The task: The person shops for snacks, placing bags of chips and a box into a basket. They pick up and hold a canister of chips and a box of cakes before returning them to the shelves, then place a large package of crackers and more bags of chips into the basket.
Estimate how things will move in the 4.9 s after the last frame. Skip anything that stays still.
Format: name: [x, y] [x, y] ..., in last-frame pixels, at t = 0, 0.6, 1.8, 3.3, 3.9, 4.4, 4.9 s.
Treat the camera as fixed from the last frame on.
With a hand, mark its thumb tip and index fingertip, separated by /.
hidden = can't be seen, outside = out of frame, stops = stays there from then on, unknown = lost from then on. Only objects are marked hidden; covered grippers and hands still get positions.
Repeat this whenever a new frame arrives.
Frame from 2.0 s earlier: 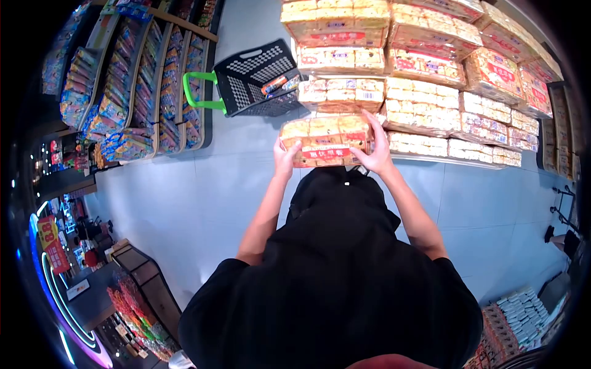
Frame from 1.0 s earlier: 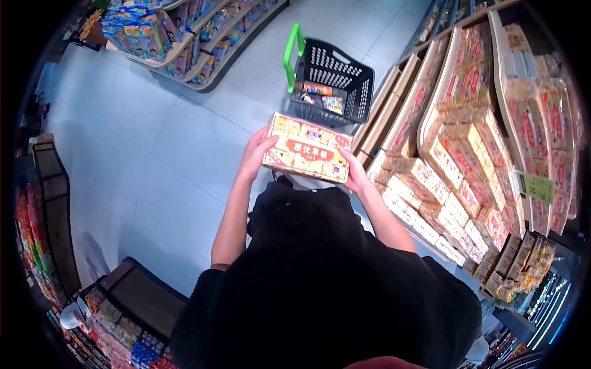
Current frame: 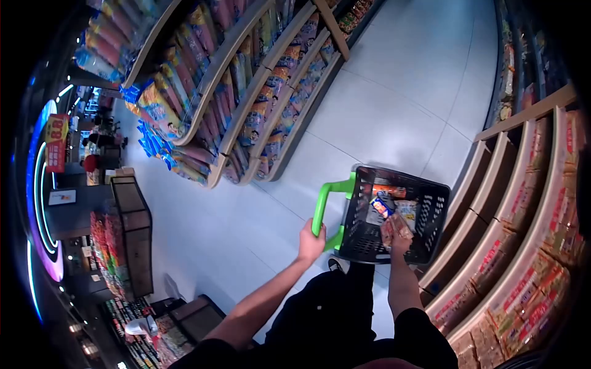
large package of crackers: [397, 229] [410, 151] stops
black shopping basket with green handle: [390, 216] [402, 208] [378, 64] outside outside outside outside
left hand: [323, 225]/[321, 225] [337, 226]/[337, 222] [355, 69]/[357, 71] outside outside outside outside
right hand: [392, 228]/[405, 232] [333, 194]/[331, 193] [355, 76]/[367, 69] outside outside unknown

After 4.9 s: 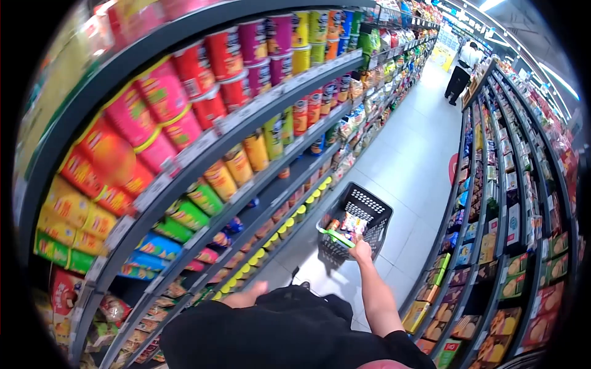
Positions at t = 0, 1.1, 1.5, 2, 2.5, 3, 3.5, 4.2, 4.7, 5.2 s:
black shopping basket with green handle: [355, 222] [431, 118] [436, 107] [442, 94] [445, 86] [447, 92] [437, 121] [445, 111] [445, 90] [439, 93]
white bag of chips: [354, 224] [354, 224] [354, 224] [354, 224] [354, 224] [354, 224] [354, 224] [438, 143] [447, 89] [406, 73]
left hand: [268, 285]/[266, 290] [358, 180]/[358, 185] [399, 111]/[398, 114] [382, 125]/[382, 129] [398, 116]/[397, 118] [429, 96]/[427, 97] [427, 96]/[426, 96] [431, 99]/[429, 99] [433, 103]/[430, 103] [402, 116]/[399, 118]
right hand: [353, 246]/[358, 244] [426, 144]/[427, 146] [435, 134]/[437, 137] [445, 118]/[446, 120] [439, 105]/[441, 108] [432, 100]/[431, 100] [430, 155]/[428, 157] [439, 143]/[438, 145] [454, 94]/[454, 91] [414, 75]/[413, 73]

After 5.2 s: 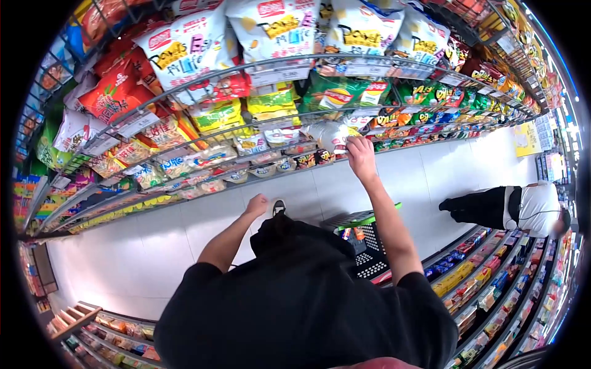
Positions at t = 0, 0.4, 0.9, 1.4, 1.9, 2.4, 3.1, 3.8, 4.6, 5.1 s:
black shopping basket with green handle: [362, 245] [362, 245] [362, 245] [374, 258] [369, 246] [343, 223] [330, 227] stops
blue and yellow bag of chips: outside outside outside outside outside outside outside hidden [234, 220] [260, 245]
left hand: [268, 202]/[266, 200] [233, 240]/[235, 241] [249, 246]/[249, 246] [251, 252]/[252, 252] [278, 235]/[278, 234] [294, 222]/[289, 215] [284, 217]/[279, 209] [259, 233]/[254, 226] [243, 281]/[220, 249] [244, 293]/[245, 264]
right hand: [351, 152]/[351, 146] [332, 133]/[329, 127] [326, 148]/[329, 132] [351, 227]/[361, 223] [316, 247]/[318, 243] [287, 253]/[282, 247] unknown

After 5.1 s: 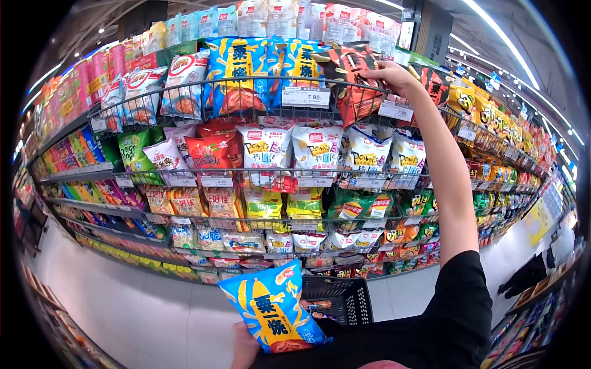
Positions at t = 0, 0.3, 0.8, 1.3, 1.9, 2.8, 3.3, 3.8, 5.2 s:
black shopping basket with green handle: [334, 301] [334, 301] [334, 301] [334, 301] [334, 301] [334, 301] [347, 307] [330, 309] [130, 346]
blue and yellow bag of chips: [272, 312] [279, 311] [289, 304] [305, 316] [299, 319] [312, 329] [161, 339] stops
red and black bag of chips: [356, 81] [371, 48] [372, 272] [351, 314] [353, 323] [330, 324] [319, 305] stops
left hand: [253, 323]/[260, 307] [247, 313]/[270, 307] [253, 300]/[276, 293] [282, 303]/[300, 301] [288, 305]/[300, 306] [305, 318]/[307, 321] [299, 308]/[298, 299] [280, 327]/[284, 317] [164, 368]/outside
right hand: [363, 75]/[363, 72] [394, 53]/[399, 56] [379, 256]/[368, 252] [366, 310]/[354, 309] [368, 316]/[368, 315] [330, 326]/[318, 326] [342, 329]/[342, 327] outside [208, 337]/[210, 337]

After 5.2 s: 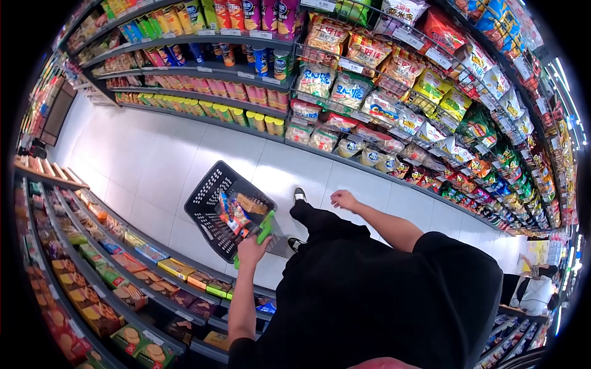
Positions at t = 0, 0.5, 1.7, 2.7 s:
black shopping basket with green handle: [229, 210] [211, 168] [178, 153] [188, 179]
green and white bag of hollow chips: [316, 79] [316, 79] [217, 98] [189, 191]
left hand: [271, 238]/[258, 241] [232, 196]/[223, 205] [192, 155]/[194, 151] [185, 197]/[188, 195]
right hand: [331, 197]/[330, 197] [330, 96]/[331, 96] [233, 86]/[233, 90] [229, 173]/[232, 172]

